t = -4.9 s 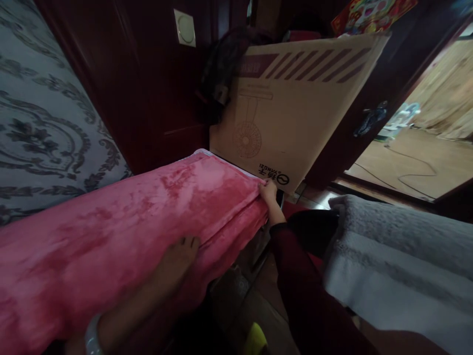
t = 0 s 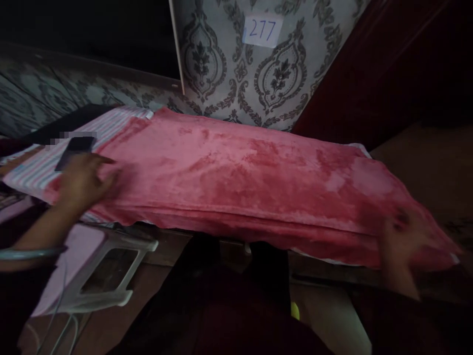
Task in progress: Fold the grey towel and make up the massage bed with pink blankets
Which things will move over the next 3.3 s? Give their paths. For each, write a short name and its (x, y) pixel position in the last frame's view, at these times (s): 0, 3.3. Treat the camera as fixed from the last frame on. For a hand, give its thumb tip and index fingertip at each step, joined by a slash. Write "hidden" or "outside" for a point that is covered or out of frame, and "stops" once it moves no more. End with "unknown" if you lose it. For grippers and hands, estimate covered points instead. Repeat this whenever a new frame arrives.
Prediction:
pink plush blanket: (240, 177) (255, 163)
left hand: (118, 171)/(113, 166) (242, 138)/(241, 133)
right hand: (387, 207)/(382, 197) (340, 151)/(343, 144)

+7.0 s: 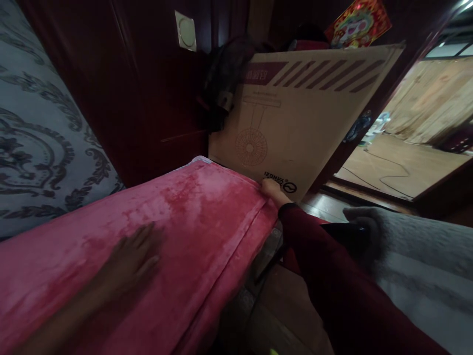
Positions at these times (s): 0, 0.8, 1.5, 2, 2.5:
pink plush blanket: (137, 251) (135, 251) (131, 251) (132, 249) (119, 258)
left hand: (160, 252)/(164, 234) (181, 261)/(186, 238) (182, 264)/(187, 239) (183, 266)/(186, 239) (184, 272)/(188, 242)
right hand: (260, 187)/(260, 187) (258, 188)/(258, 188) (232, 188)/(232, 181) (216, 183)/(216, 175) unknown

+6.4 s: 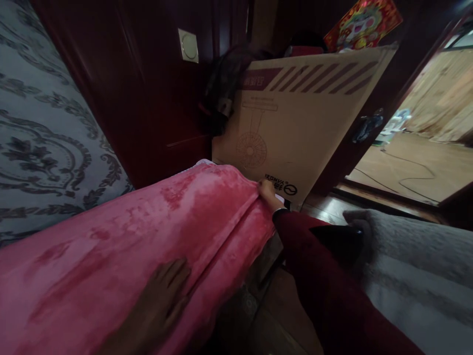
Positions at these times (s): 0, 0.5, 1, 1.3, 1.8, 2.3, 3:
pink plush blanket: (133, 251) (135, 248) (132, 249) (130, 256) (143, 260) (172, 244) (191, 230)
left hand: (179, 296)/(190, 271) (179, 296)/(190, 271) (184, 293)/(199, 268) (185, 300)/(198, 272) (184, 212)/(182, 200) (203, 187)/(200, 181) unknown

